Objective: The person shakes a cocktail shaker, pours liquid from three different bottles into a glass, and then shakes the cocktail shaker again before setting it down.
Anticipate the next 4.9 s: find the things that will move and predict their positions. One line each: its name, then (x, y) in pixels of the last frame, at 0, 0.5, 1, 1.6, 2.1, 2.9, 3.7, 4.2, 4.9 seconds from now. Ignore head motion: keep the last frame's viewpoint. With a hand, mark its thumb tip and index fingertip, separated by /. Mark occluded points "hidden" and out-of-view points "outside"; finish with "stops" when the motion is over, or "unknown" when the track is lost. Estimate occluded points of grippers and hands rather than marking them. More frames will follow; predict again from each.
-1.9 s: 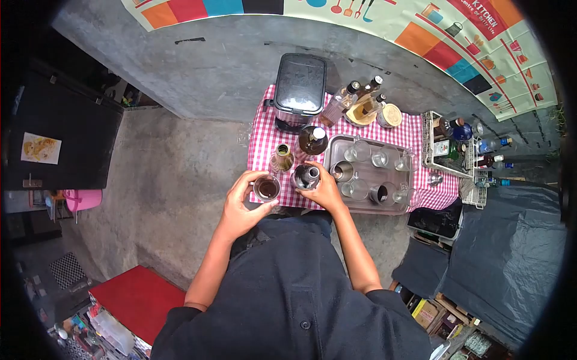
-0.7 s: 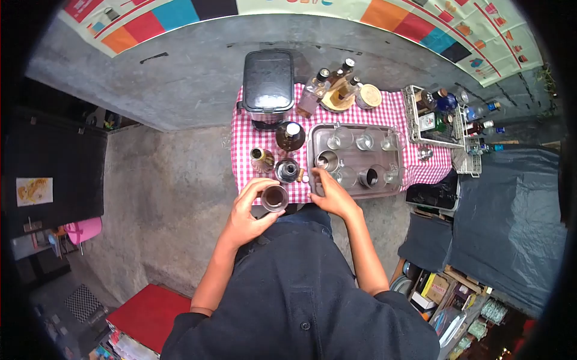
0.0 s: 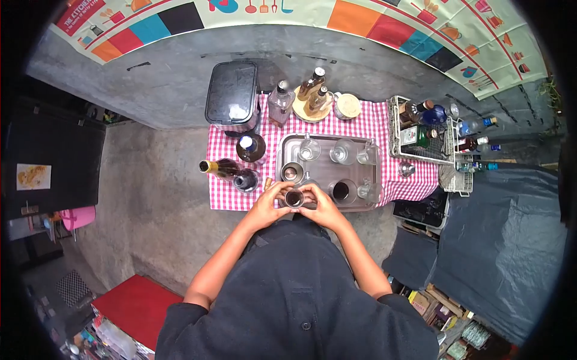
small clear measuring glass: (294, 198) (296, 189) (296, 186) (295, 182) (302, 190) (240, 209) (209, 202) (200, 200) (203, 200)
clear bottle with pink label: (246, 180) (246, 180) (246, 180) (246, 180) (246, 180) (246, 180) (245, 181) (249, 180) (259, 183)
left hand: (295, 212)/(296, 187) (296, 197)/(291, 181) (294, 188)/(285, 179) (294, 176)/(286, 176) (303, 196)/(296, 182) (248, 223)/(241, 200) (212, 215)/(212, 193) (203, 213)/(203, 192) (204, 215)/(205, 191)
right hand: (299, 210)/(300, 190) (299, 196)/(299, 185) (297, 189)/(297, 185) (299, 177)/(294, 185) (305, 196)/(300, 182) (264, 207)/(259, 174) (240, 198)/(247, 166) (239, 194)/(251, 169) (247, 194)/(266, 177)

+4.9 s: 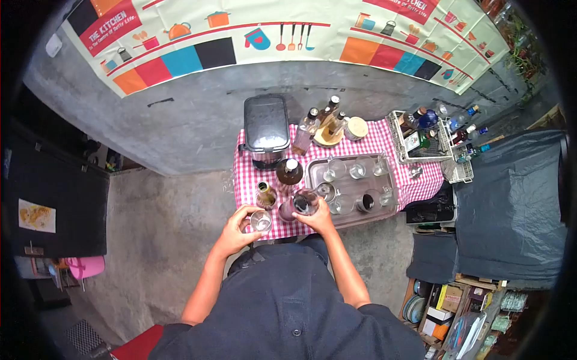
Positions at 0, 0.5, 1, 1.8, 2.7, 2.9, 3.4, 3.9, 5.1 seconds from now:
small clear measuring glass: (261, 220) (304, 205) (360, 179) (397, 163) (406, 169) stops
clear bottle with pink label: (301, 203) (366, 197) (407, 172) (436, 156) (444, 160) (445, 160) (446, 159) (449, 157) (451, 155)
left hand: (264, 234)/(262, 211) (308, 222)/(307, 193) (365, 194)/(360, 170) (403, 177)/(394, 154) (411, 180)/(403, 159) stops
right hand: (293, 214)/(306, 196) (360, 210)/(359, 185) (396, 196)/(397, 163) (439, 174)/(428, 150) (447, 174)/(438, 152) (448, 174)/(439, 151) stops

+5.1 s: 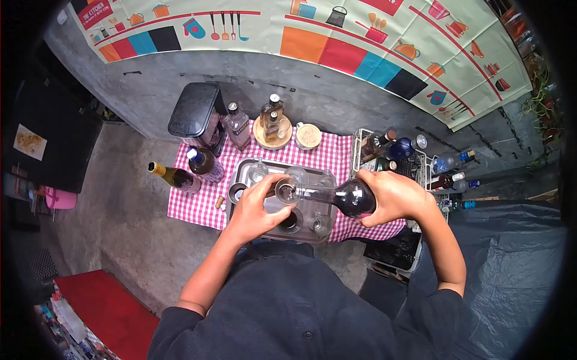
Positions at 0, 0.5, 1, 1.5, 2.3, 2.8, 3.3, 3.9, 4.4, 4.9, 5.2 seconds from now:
small clear measuring glass: (288, 191) (264, 194) (227, 198) (177, 198) (133, 201) (134, 200) (141, 199) (155, 204) (214, 221) (230, 209) (231, 204)
clear bottle with pink label: (348, 197) (326, 202) (286, 208) (235, 218) (188, 195) (192, 189) (196, 194) stops
left hand: (292, 206)/(287, 179) (268, 211)/(264, 181) (229, 214)/(228, 184) (181, 213)/(180, 184) (137, 214)/(133, 192) (138, 212)/(135, 190) (144, 212)/(143, 190) (158, 217)/(158, 193) (213, 233)/(217, 212) (237, 218)/(232, 201) (240, 212)/(232, 199)
right hand: (366, 219)/(368, 185) (346, 224)/(348, 188) (306, 232)/(311, 193) (244, 246)/(248, 205) (183, 209)/(198, 185) (184, 199)/(200, 178) (191, 204)/(204, 183) (203, 217)/(213, 197) (218, 232)/(220, 210) (254, 215)/(256, 191) (256, 222)/(256, 196)

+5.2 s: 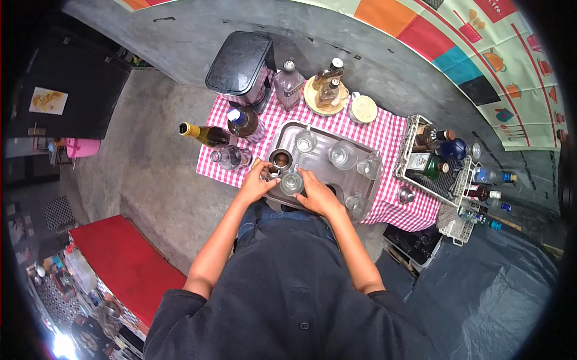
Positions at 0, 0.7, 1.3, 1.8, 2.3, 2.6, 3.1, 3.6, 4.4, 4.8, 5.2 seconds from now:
small clear measuring glass: (270, 172) (274, 167) (270, 166) (229, 170) (189, 171) (200, 166) (188, 153) (170, 147) (159, 141) (154, 139) (146, 137)
green wine bottle with gold neck: (211, 136) (211, 136) (211, 136) (211, 136) (211, 136) (211, 136) (211, 136) (207, 138) (204, 135) (204, 142) (185, 161)
left hand: (279, 182)/(272, 166) (282, 175)/(270, 164) (277, 178)/(271, 160) (229, 191)/(234, 158) (189, 188)/(192, 162) (200, 177)/(202, 158) (190, 163)/(191, 145) (174, 158)/(171, 138) (164, 151)/(160, 132) (159, 149)/(155, 130) (150, 147)/(145, 126)
right hand: (296, 196)/(301, 168) (296, 199)/(299, 172) (292, 200)/(305, 173) (285, 193)/(303, 166) (232, 189)/(241, 163) (220, 176)/(237, 145) (184, 162)/(193, 129) (184, 136)/(188, 117) (173, 138)/(179, 126) (170, 140)/(179, 140) (153, 147)/(157, 158)

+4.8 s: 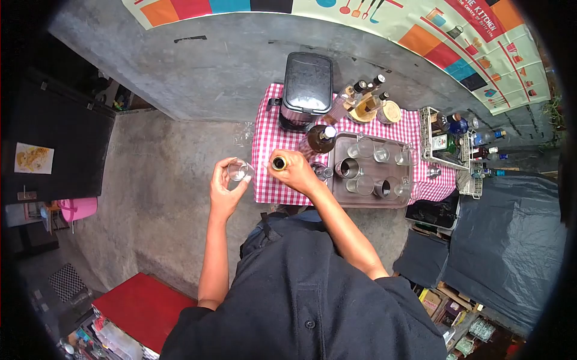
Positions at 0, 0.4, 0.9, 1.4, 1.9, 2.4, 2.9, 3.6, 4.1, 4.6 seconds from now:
small clear measuring glass: (237, 170) (234, 167) (290, 161) (394, 176) (430, 176) (439, 180) (439, 181) stops
green wine bottle with gold neck: (279, 166) (290, 185) (378, 217) (420, 193) (453, 178) (462, 177) (467, 182) (471, 181) stops
left hand: (247, 180)/(236, 159) (244, 178)/(231, 155) (298, 177)/(291, 143) (394, 193)/(400, 163) (430, 189)/(432, 166) (439, 192)/(441, 169) (438, 194)/(440, 170) (440, 194)/(441, 172) stops
right hand: (265, 167)/(274, 165) (293, 171)/(301, 182) (394, 211)/(405, 219) (425, 189)/(437, 188) (440, 184)/(443, 174) (446, 186)/(447, 173) (446, 189)/(447, 173) (448, 189)/(446, 173) stops

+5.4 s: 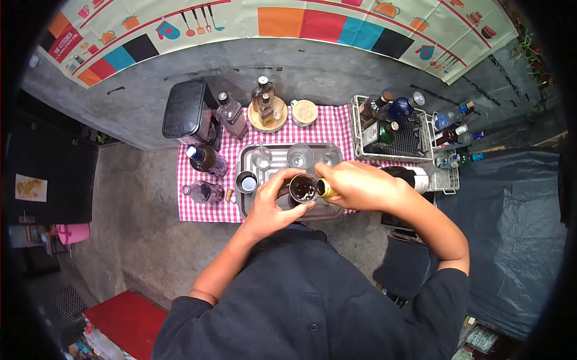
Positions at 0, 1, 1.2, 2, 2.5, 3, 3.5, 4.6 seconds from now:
small clear measuring glass: (303, 188) (269, 154) (265, 152) (264, 152) (236, 187) (239, 188) (243, 181) (262, 171)
green wine bottle with gold neck: (391, 180) (335, 113) (328, 116) (326, 119) stops
left hand: (310, 205)/(303, 173) (281, 167)/(266, 141) (277, 163)/(261, 140) (277, 163)/(261, 139) (246, 193)/(233, 179) (246, 193)/(235, 183) (247, 187)/(235, 179) (271, 180)/(257, 163)
right hand: (326, 198)/(326, 177) (335, 83)/(343, 87) (328, 88)/(334, 91) (329, 106)/(337, 86) (308, 179)/(314, 154) (299, 208)/(310, 182) (289, 218)/(306, 195) (340, 133)/(355, 117)

